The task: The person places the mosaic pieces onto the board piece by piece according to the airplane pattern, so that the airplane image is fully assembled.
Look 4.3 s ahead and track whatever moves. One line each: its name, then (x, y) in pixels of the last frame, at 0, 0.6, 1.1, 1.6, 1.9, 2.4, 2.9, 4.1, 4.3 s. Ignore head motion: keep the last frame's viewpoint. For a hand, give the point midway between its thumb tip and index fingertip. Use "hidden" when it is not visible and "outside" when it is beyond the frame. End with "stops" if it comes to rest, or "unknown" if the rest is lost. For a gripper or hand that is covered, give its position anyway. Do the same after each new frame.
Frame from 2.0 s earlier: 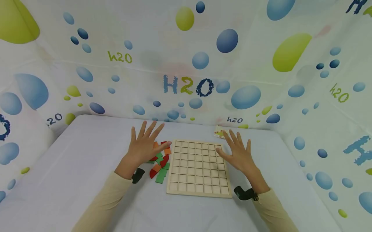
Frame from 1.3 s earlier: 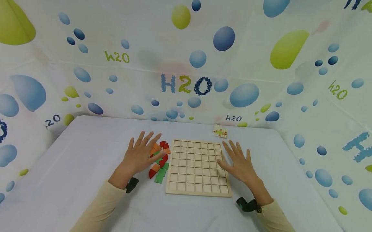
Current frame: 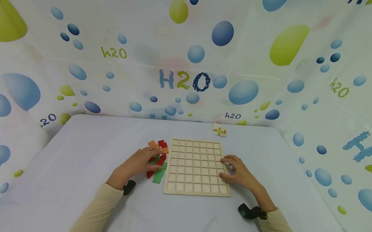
red quarter-circle mosaic piece: (161, 162) (161, 162) (161, 163) (163, 162) (163, 160) (168, 158) (175, 158) (191, 160) (193, 160)
left hand: (158, 161) (158, 164) (158, 166) (160, 163) (161, 161) (165, 159) (172, 160) (188, 162) (190, 162)

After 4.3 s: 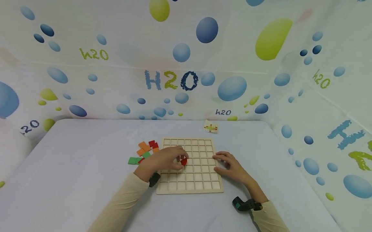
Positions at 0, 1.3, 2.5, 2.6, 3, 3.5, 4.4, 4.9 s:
red quarter-circle mosaic piece: (184, 162) (202, 163) (211, 165) stops
left hand: (180, 163) (200, 165) (209, 166) (209, 166) (210, 167) (211, 167) (207, 167) (202, 165)

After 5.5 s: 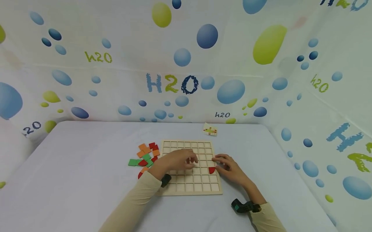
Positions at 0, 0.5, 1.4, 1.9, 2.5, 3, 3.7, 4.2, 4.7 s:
left hand: (191, 165) (180, 161) (164, 157) (157, 154) (154, 154) (152, 154) (149, 152) stops

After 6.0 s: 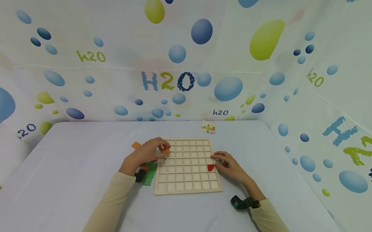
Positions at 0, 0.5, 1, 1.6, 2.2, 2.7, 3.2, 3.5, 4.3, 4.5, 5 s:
orange square mosaic piece: (166, 150) (172, 151) (181, 152) (190, 155) (197, 158) (203, 159) (208, 160) stops
left hand: (163, 152) (169, 152) (178, 153) (187, 156) (194, 158) (200, 160) (206, 160) stops

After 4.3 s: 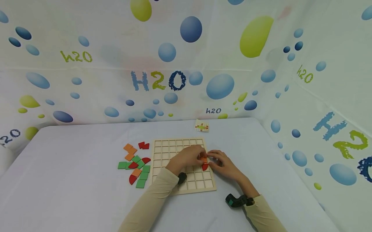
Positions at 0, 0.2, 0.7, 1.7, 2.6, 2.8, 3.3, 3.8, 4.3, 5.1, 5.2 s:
left hand: (201, 160) (200, 160) (200, 160) (186, 157) (168, 156) (163, 156) (151, 157) (143, 158) stops

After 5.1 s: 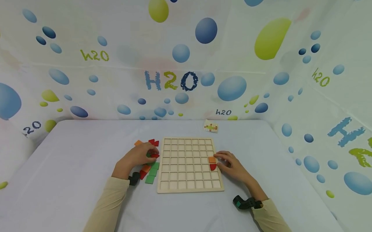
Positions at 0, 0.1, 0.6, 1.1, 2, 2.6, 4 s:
red quarter-circle mosaic piece: (155, 156) (155, 156) (157, 154) (159, 153) (172, 153) (182, 154) (200, 153)
left hand: (152, 157) (153, 157) (155, 156) (157, 155) (168, 155) (178, 155) (196, 155)

